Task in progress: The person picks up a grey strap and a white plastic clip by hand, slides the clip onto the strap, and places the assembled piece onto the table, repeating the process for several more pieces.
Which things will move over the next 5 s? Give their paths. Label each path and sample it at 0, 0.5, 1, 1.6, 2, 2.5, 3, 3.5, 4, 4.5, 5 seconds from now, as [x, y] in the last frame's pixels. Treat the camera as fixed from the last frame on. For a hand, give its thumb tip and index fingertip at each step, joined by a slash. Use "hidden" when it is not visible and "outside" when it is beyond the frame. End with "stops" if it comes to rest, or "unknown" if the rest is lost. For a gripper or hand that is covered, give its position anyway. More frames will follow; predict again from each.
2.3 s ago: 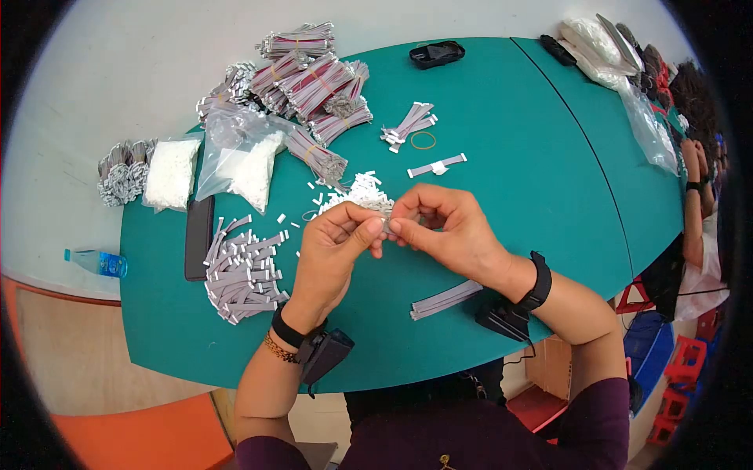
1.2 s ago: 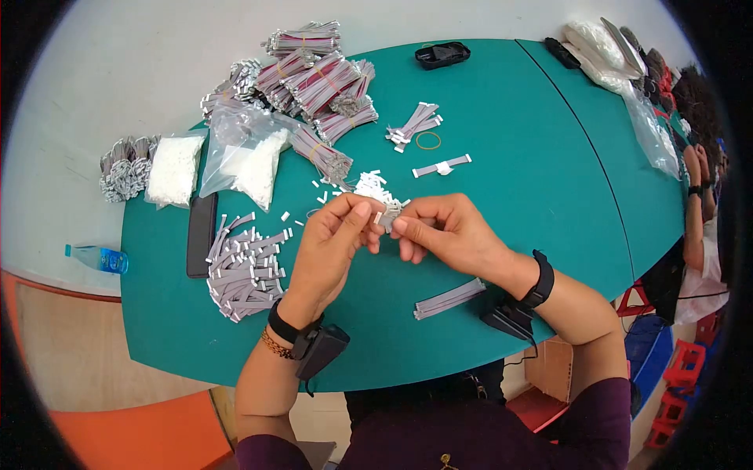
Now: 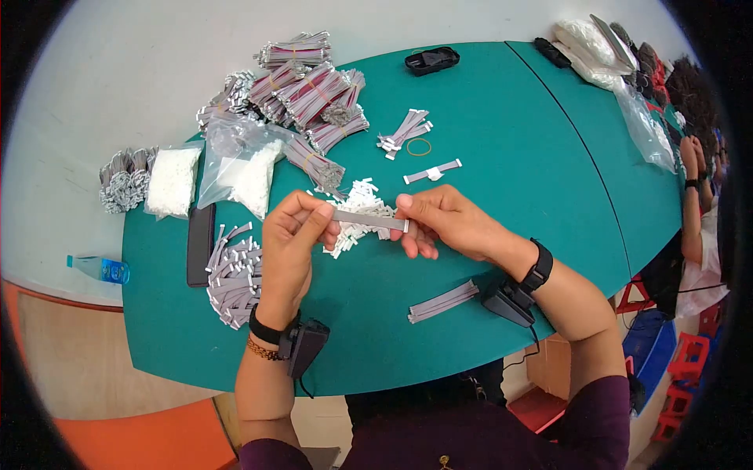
grey flat strap: [367, 220] [359, 215] [291, 259] [258, 254] hidden hidden hidden hidden hidden hidden hidden
grey flat strap: hidden hidden hidden hidden hidden [434, 298] [421, 243] [411, 245] [412, 247] [420, 226] [406, 242]
grey flat strap: hidden hidden hidden hidden hidden [436, 298] [424, 244] [414, 246] [415, 254] [424, 291] [424, 291]
left hand: [327, 205]/[327, 214] [317, 202]/[320, 208] [253, 254]/[256, 256] [240, 271]/[241, 268] [389, 241]/[389, 236] [392, 231]/[397, 230] [392, 230]/[399, 226] [389, 233]/[391, 229] [388, 236]/[393, 231] [397, 253]/[410, 240] [388, 232]/[386, 232]
right hand: [399, 207]/[400, 239] [393, 228]/[402, 246] [407, 274]/[413, 273] [440, 308]/[440, 296] [438, 303]/[440, 291] [437, 294]/[440, 291] [421, 239]/[424, 238] [415, 241]/[416, 253] [415, 242]/[418, 256] [419, 222]/[422, 235] [400, 238]/[403, 250]

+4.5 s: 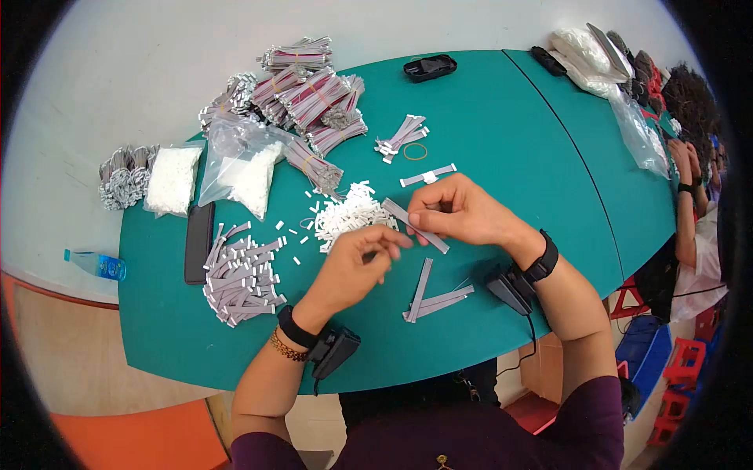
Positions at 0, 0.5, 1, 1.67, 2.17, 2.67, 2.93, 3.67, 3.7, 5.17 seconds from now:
grey flat strap: [415, 226] [401, 241] [399, 241] [393, 239] [392, 238] [391, 238] [391, 238] [391, 244] [391, 244] [400, 246]
left hand: [392, 252]/[405, 240] [384, 231]/[382, 231] [382, 229]/[386, 223] [377, 226]/[377, 226] [373, 223]/[378, 222] [370, 221]/[375, 224] [367, 221]/[373, 221] [376, 226]/[377, 218] [377, 227]/[377, 219] [381, 229]/[385, 223]
right hand: [414, 222]/[417, 234] [396, 237]/[399, 249] [394, 234]/[393, 250] [389, 233]/[390, 243] [391, 231]/[391, 241] [390, 234]/[388, 242] [390, 232]/[387, 238] [389, 235]/[391, 247] stops

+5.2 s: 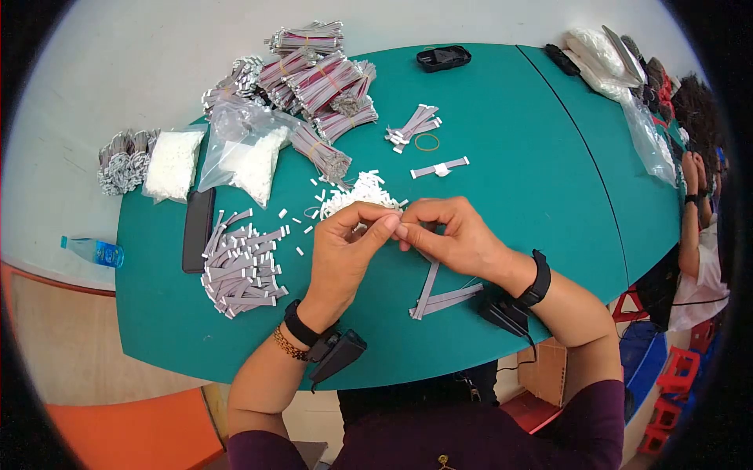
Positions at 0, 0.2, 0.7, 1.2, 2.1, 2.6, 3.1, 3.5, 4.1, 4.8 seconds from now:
grey flat strap: [412, 241] [413, 243] [431, 230] [427, 221] [415, 228] stops
left hand: [393, 222]/[397, 216] [389, 219]/[393, 216] [366, 211]/[365, 200] [373, 223]/[372, 214] [384, 216]/[394, 209] stops
right hand: [402, 227]/[402, 238] [401, 230]/[400, 241] [415, 208]/[413, 222] [413, 209]/[414, 224] [408, 231]/[410, 242] [408, 233]/[410, 243] [408, 232]/[411, 240] stops

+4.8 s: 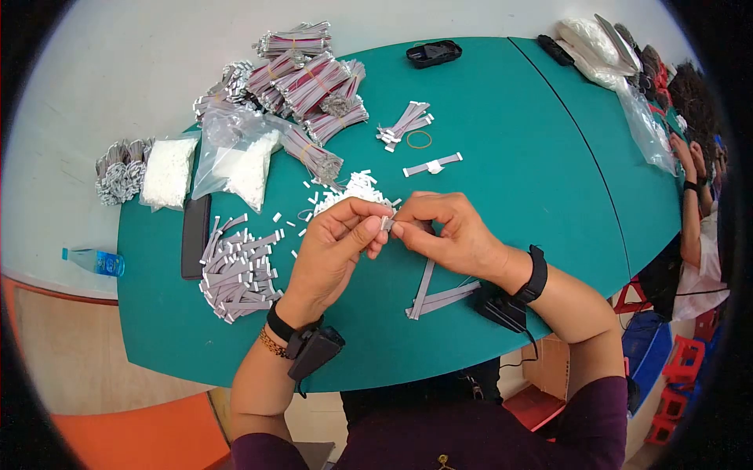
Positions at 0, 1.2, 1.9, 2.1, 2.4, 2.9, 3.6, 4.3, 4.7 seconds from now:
grey flat strap: [407, 230] [409, 230] [413, 244] [419, 255] [420, 257] [419, 259] [404, 194] [400, 244] [400, 244]
small white plastic clip: [384, 223] [388, 224] [384, 226] [384, 229] [386, 232] [386, 232] [380, 227] [415, 270] [415, 265]
left hand: [377, 219]/[386, 213] [383, 223]/[390, 216] [378, 229]/[385, 213] [377, 233]/[384, 217] [381, 236]/[388, 221] [381, 237]/[389, 220] [380, 226]/[371, 223] [383, 224]/[384, 216] [379, 220]/[381, 215]
right hand: [399, 232]/[401, 234] [400, 233]/[402, 245] [395, 232]/[397, 250] [394, 235]/[394, 253] [395, 235]/[394, 254] [396, 233]/[394, 255] [408, 190]/[406, 199] [388, 230]/[390, 241] [390, 229]/[389, 240]

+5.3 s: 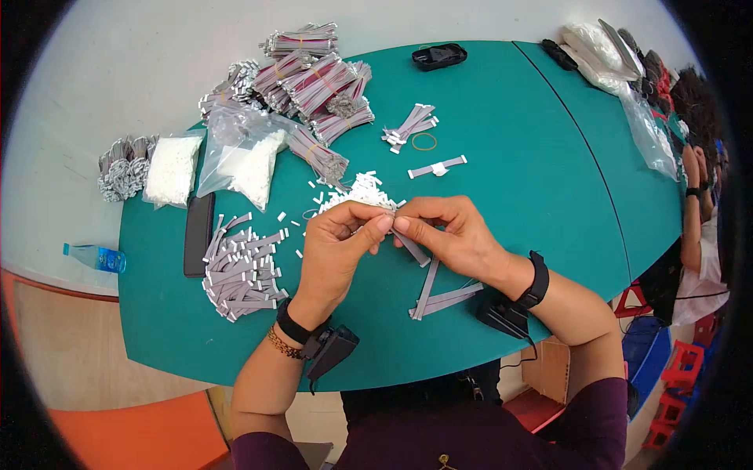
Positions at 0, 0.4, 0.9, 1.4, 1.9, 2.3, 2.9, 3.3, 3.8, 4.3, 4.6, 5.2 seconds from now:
grey flat strap: [409, 243] [410, 242] [410, 240] [410, 235] [409, 233] [407, 227] [411, 232] [419, 220] stops
right hand: [401, 222]/[399, 235] [402, 221]/[399, 232] [402, 222]/[399, 233] [402, 222]/[402, 232] [397, 228]/[395, 236] [402, 221]/[395, 232] [401, 231]/[400, 234] [407, 213]/[405, 227] stops

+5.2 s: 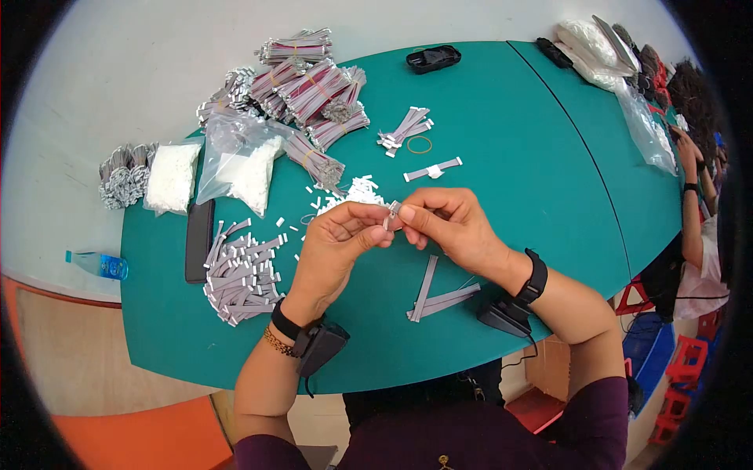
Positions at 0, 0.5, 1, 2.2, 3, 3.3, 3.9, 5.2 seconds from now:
grey flat strap: [412, 219] [404, 227] [405, 228] [405, 228] [406, 230] [406, 229] [407, 231] [407, 236]
right hand: [403, 213]/[397, 229] [398, 228]/[398, 242] [398, 230]/[397, 244] [397, 230]/[400, 244] [398, 235]/[399, 236] [399, 235]/[399, 235] [398, 232]/[398, 243] [396, 235]/[404, 255]

